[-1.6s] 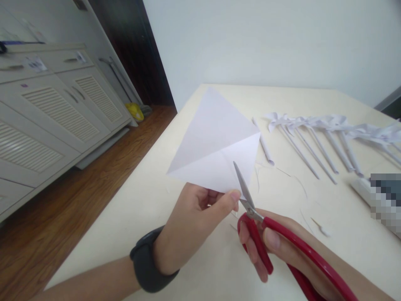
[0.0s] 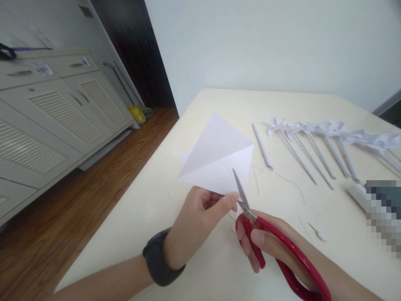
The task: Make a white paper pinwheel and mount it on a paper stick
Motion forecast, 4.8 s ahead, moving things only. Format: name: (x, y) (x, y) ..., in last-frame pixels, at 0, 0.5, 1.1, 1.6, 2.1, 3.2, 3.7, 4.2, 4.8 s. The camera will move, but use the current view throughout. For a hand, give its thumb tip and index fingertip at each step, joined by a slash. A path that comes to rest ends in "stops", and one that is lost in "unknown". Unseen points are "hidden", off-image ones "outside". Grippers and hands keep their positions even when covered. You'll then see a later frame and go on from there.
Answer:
red-handled scissors: (253, 221) (256, 222) (254, 219) (259, 223) (260, 227) (279, 201) (288, 187) (281, 204) (278, 201)
left hand: (237, 194)/(236, 216) (239, 194)/(235, 215) (237, 190)/(223, 214) (244, 195)/(238, 215) (242, 194)/(237, 215) (232, 186)/(209, 211) stops
right hand: (249, 230)/(247, 248) (252, 229)/(255, 250) (252, 230)/(249, 246) (260, 228)/(244, 239) (268, 226)/(249, 246) (279, 207)/(276, 222) (303, 195)/(279, 201) (288, 211)/(303, 226) (286, 204)/(292, 219)

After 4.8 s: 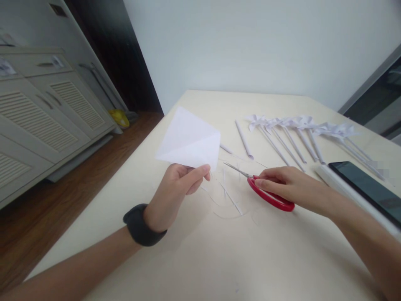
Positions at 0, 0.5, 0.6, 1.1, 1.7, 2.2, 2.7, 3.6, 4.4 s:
red-handled scissors: (254, 181) (249, 180) (252, 173) (262, 172) (258, 173) (261, 173) (260, 186) (251, 202) (252, 204)
left hand: (208, 167)/(187, 189) (210, 167)/(197, 190) (210, 167)/(194, 191) (208, 166)/(207, 182) (208, 165)/(208, 181) (208, 168)/(196, 192) (209, 166)/(210, 182) stops
right hand: (259, 181)/(266, 196) (255, 183)/(263, 195) (256, 180)/(262, 193) (258, 175)/(264, 195) (263, 167)/(259, 199) (261, 170)/(253, 195) (265, 192)/(260, 223) (259, 207)/(256, 233) (259, 209)/(258, 235)

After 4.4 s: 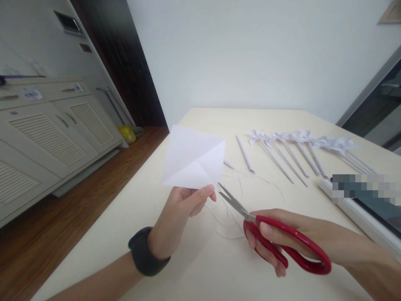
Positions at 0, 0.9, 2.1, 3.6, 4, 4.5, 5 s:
creased white paper square: (195, 160) (204, 167) stops
red-handled scissors: (254, 222) (246, 222) (243, 221) stops
left hand: (212, 185)/(212, 202) (222, 193)/(222, 212) stops
right hand: (261, 228)/(262, 255) (253, 227)/(250, 253) (243, 230)/(247, 251) stops

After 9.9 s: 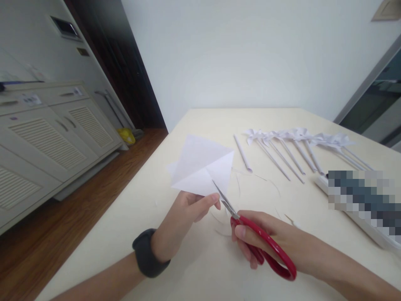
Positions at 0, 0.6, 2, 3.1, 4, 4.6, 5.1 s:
left hand: (219, 193)/(216, 213) (218, 192)/(216, 211) (221, 196)/(218, 216) (224, 202)/(222, 220) (224, 202)/(223, 221) (225, 202)/(222, 221) (218, 196)/(220, 214)
right hand: (237, 233)/(245, 247) (237, 233)/(247, 250) (237, 236)/(242, 256) (236, 226)/(246, 256) (234, 225)/(247, 255) (235, 224)/(236, 250) (236, 226)/(242, 253)

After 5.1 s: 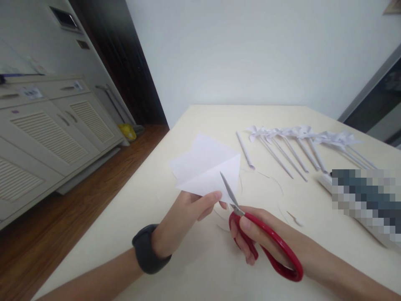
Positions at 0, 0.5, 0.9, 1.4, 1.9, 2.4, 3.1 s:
left hand: (221, 191)/(223, 209) (221, 195)/(222, 216) (222, 194)/(221, 216) (222, 195)/(221, 217) (222, 196)/(221, 217) (222, 197)/(221, 217) (211, 178)/(200, 194)
right hand: (240, 221)/(245, 248) (238, 221)/(242, 246) (238, 221)/(234, 246) (237, 223)/(253, 249) (236, 223)/(249, 247) (236, 220)/(246, 243) (239, 221)/(246, 244)

